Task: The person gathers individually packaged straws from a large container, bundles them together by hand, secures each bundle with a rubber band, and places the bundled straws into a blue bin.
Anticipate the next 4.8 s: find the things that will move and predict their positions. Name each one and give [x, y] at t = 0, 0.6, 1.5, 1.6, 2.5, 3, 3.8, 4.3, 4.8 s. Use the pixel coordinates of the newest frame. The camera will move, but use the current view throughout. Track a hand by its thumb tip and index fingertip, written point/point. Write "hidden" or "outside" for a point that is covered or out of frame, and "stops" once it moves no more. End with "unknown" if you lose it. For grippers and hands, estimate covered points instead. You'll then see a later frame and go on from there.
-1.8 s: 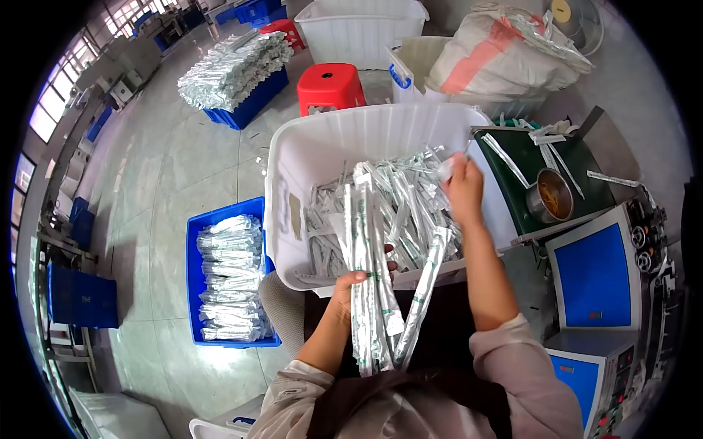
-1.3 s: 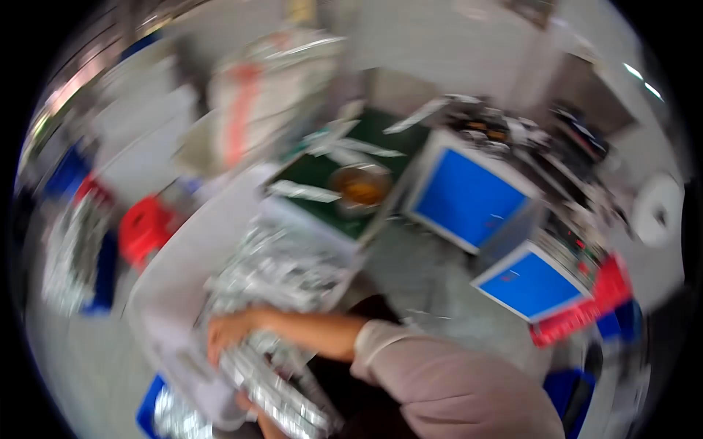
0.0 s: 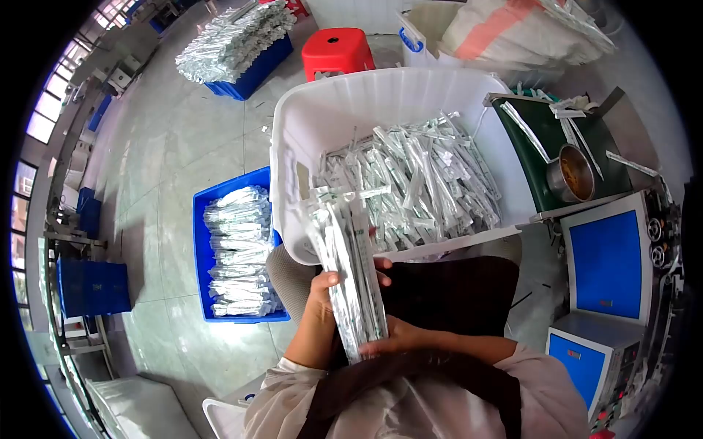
bundle of wrapped straws: [351, 274] [379, 280] [374, 270] [373, 270] [393, 269] [415, 258] [392, 256] [237, 249] [241, 243]
left hand: [338, 279]/[374, 236] [391, 280]/[421, 268] [416, 266]/[424, 242] [414, 261]/[419, 238] [392, 303]/[423, 265] [390, 294]/[408, 250] [365, 339]/[364, 309] [230, 255]/[204, 258] [324, 235]/[311, 218]
right hand: [364, 352]/[350, 332] [378, 227]/[371, 207] [567, 174]/[566, 174] [568, 170]/[566, 172] [423, 185]/[418, 179] [387, 242]/[377, 196] [323, 309]/[305, 278] [400, 187]/[404, 175] [437, 175]/[452, 167]

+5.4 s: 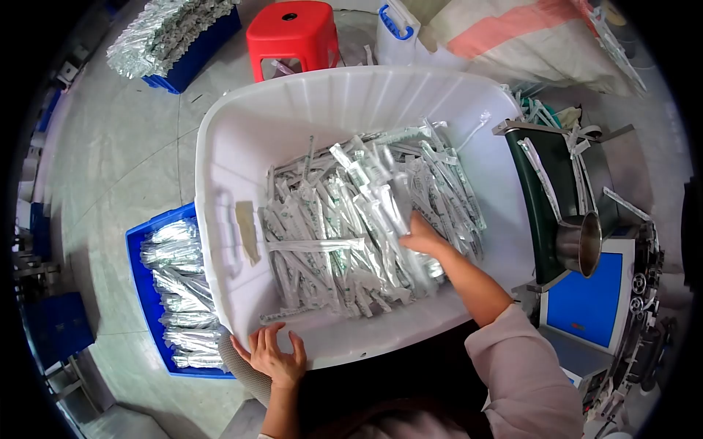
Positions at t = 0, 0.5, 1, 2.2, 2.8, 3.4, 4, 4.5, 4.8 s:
bundle of wrapped straws: [393, 214] [393, 216] [406, 268] [439, 391] [407, 392] [397, 405] [449, 412] [445, 393] [443, 398]
left hand: [291, 334]/[283, 327] [288, 335]/[281, 330] [406, 236]/[413, 235] [416, 412]/[471, 367] [393, 410]/[447, 364] outside/[438, 385] [456, 424]/[474, 384] [461, 406]/[474, 371] [459, 412]/[473, 375]
right hand: [404, 233]/[418, 209] [392, 233]/[412, 209] [395, 289]/[420, 240] [464, 328]/[417, 292] [374, 351]/[374, 340] outside/[382, 424] [475, 394]/[468, 377] [588, 243]/[583, 241] [589, 242]/[584, 240]

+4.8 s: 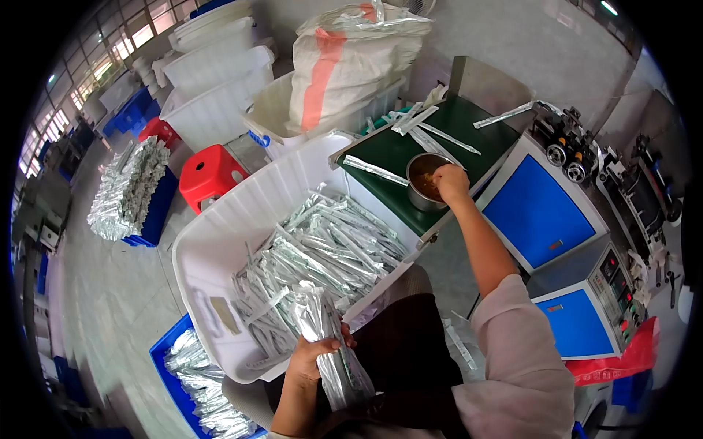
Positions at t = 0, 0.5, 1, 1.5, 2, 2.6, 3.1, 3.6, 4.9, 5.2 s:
bundle of wrapped straws: [330, 346] [317, 350] [298, 369] [318, 391] [269, 380] [228, 393] [238, 377] hidden hidden hidden
yellow rubber band: [434, 181] [319, 316] hidden hidden hidden hidden hidden hidden hidden hidden
left hand: [336, 348]/[340, 318] [322, 351]/[323, 326] [287, 378]/[310, 347] [335, 398]/[346, 375] [311, 405]/[302, 386] [226, 399]/[214, 396] [229, 373]/[230, 367] [224, 375]/[208, 368] [257, 349]/[247, 344] [261, 352]/[251, 349]
right hand: [439, 175]/[437, 178] [329, 323]/[320, 306] [326, 331]/[321, 329] [301, 393]/[287, 384] [264, 405]/[258, 387] [302, 346]/[298, 339] [280, 346]/[285, 342] [289, 345]/[289, 343] [287, 282]/[284, 248] [287, 265]/[292, 242]

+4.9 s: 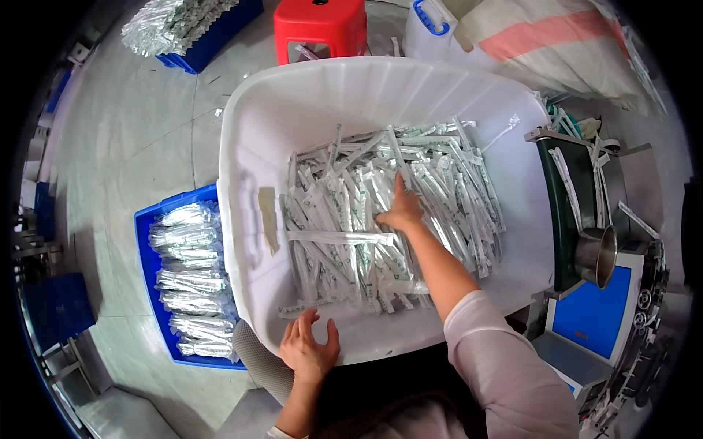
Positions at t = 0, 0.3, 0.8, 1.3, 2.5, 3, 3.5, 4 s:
bundle of wrapped straws: [409, 209] [417, 215] [454, 242] [425, 315] [406, 400] [325, 393] [379, 392] [314, 375]
left hand: [327, 323]/[314, 313] [328, 327]/[316, 319] [462, 285]/[460, 248] [471, 317]/[464, 277] [396, 392]/[412, 367] [266, 393]/[273, 359] [382, 365]/[390, 353] [289, 339]/[295, 330]
right hand: [383, 219]/[402, 173] [405, 206]/[423, 177] [444, 263]/[448, 234] [566, 291]/[551, 284] [477, 406]/[473, 384] [492, 406]/[484, 402] [409, 418]/[437, 395] [433, 407]/[429, 407]

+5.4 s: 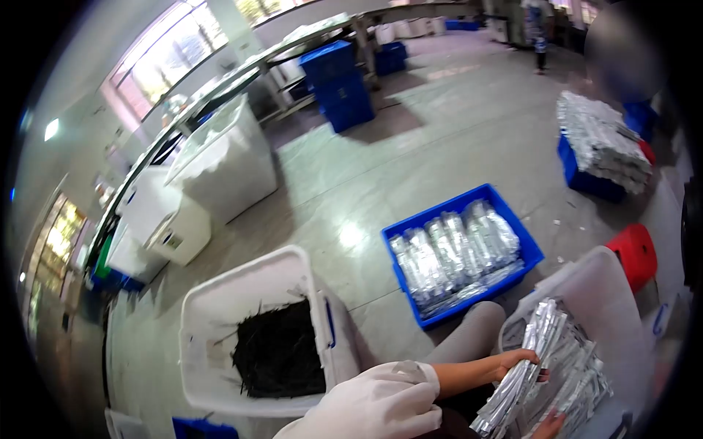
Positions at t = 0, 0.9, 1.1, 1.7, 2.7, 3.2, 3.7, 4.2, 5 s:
bundle of wrapped straws: [522, 368] [537, 428] [528, 437] outside outside outside outside outside outside
left hand: [538, 358]/[544, 365] [537, 433]/outside [547, 426]/outside outside outside outside outside outside [538, 438]/[542, 438]
right hand: [560, 410]/[561, 411] [586, 391]/[599, 370] [568, 409]/[573, 393] outside/[580, 436] unknown

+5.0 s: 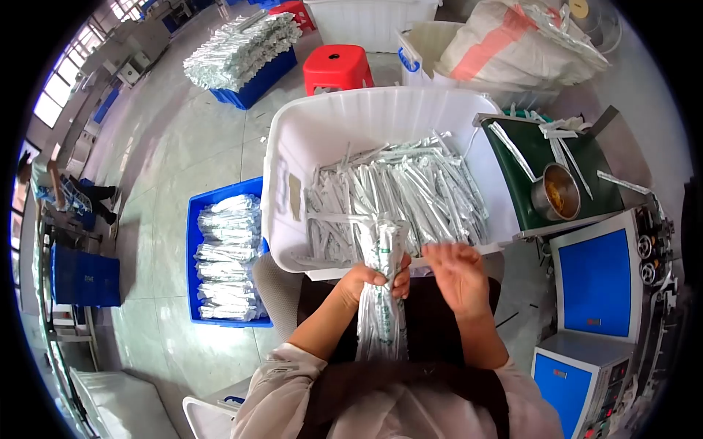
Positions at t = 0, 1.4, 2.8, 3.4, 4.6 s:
bundle of wrapped straws: [382, 288] [233, 290] hidden hidden hidden
bundle of wrapped straws: hidden hidden [355, 217] [347, 217] [322, 213]
left hand: [379, 283]/[398, 267] [249, 301]/[252, 290] [352, 212]/[335, 233] [343, 212]/[345, 222] [326, 206]/[332, 211]
right hand: [449, 259]/[454, 263] [285, 298]/[282, 282] [355, 229]/[369, 220] [343, 222]/[357, 223] [370, 218]/[383, 213]

